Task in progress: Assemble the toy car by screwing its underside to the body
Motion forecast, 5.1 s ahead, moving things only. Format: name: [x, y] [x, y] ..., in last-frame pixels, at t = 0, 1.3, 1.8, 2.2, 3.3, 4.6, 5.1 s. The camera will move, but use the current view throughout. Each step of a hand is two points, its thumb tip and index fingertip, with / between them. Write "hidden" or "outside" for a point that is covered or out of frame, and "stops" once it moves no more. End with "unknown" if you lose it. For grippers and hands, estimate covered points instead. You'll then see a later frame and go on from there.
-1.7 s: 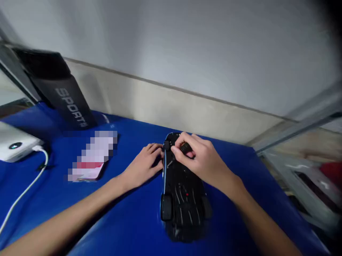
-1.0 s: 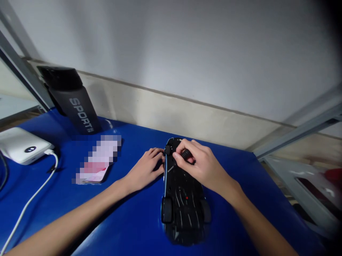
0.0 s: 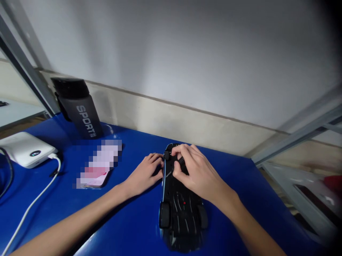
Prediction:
left hand: [166, 170]/[165, 168] [163, 163]/[165, 156] [166, 165]/[164, 149] [166, 165]/[164, 149] [167, 164]/[164, 153] stops
right hand: [177, 162]/[172, 159] [177, 163]/[172, 161] [176, 163]/[172, 161] [176, 162]/[170, 161] [177, 162]/[173, 160] [176, 166]/[172, 163] [175, 168]/[171, 166]

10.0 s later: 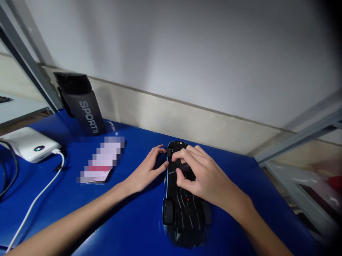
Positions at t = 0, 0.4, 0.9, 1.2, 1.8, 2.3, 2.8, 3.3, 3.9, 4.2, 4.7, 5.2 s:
black-handled screwdriver: [182, 167] [183, 165] [183, 163] [187, 162] [186, 163] [184, 161] [200, 155] [197, 157] [199, 159] [200, 160] stops
left hand: [168, 163]/[168, 152] [169, 163]/[169, 152] [170, 163]/[171, 162] [169, 173]/[170, 172] [167, 177]/[169, 175] [166, 178]/[170, 176] [171, 178]/[172, 178] [174, 179]/[172, 180] [173, 177]/[168, 175] [172, 174]/[168, 173] [175, 173]/[172, 177] [174, 177]/[169, 179]
right hand: [179, 169]/[174, 163] [180, 166]/[178, 166] [180, 166]/[176, 165] [185, 164]/[181, 164] [183, 168]/[178, 158] [181, 167]/[178, 160] [211, 152]/[207, 151] [207, 157]/[204, 157] stops

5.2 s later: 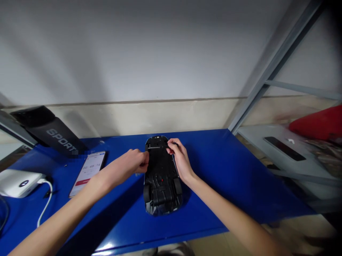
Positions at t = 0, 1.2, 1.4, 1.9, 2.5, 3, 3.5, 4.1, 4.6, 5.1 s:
black-handled screwdriver: [166, 146] [181, 139] [180, 144] [178, 150] [174, 150] [175, 150] stops
left hand: [148, 166]/[143, 170] [141, 151]/[142, 150] [142, 151]/[143, 147] [143, 152]/[144, 148] [146, 155]/[144, 145] [147, 158]/[145, 145] stops
right hand: [170, 143]/[169, 144] [186, 131]/[184, 136] [183, 134]/[183, 142] [177, 141]/[179, 149] [174, 148]/[170, 140] [175, 147]/[170, 145] [177, 147]/[173, 141] [178, 145]/[174, 139] stops

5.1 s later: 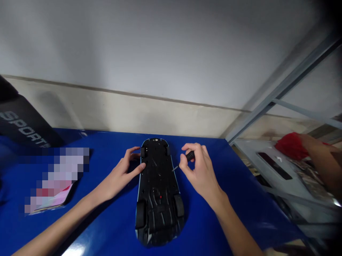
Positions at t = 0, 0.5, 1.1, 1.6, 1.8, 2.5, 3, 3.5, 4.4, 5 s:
right hand: [185, 157]/[183, 151] [184, 157]/[181, 156] [183, 157]/[180, 156] [183, 161]/[179, 154] [184, 159]/[180, 154] [180, 160]/[177, 154] [179, 161]/[179, 158] [187, 160]/[182, 152] stops

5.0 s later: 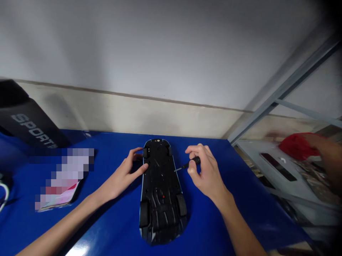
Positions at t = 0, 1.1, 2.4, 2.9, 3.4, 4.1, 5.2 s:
black-handled screwdriver: [187, 165] [185, 163] [187, 163] [187, 163] [187, 162] [189, 164] [192, 154]
left hand: [146, 165]/[144, 149] [148, 164]/[145, 150] [148, 164]/[145, 149] [148, 163]/[145, 149] [148, 163]/[146, 149] [148, 163]/[146, 150] [177, 176]/[180, 172]
right hand: [191, 160]/[186, 154] [187, 162]/[185, 153] [188, 160]/[186, 155] [187, 158]/[187, 155] [187, 158]/[186, 154] [190, 157]/[186, 152] [197, 148]/[194, 142]

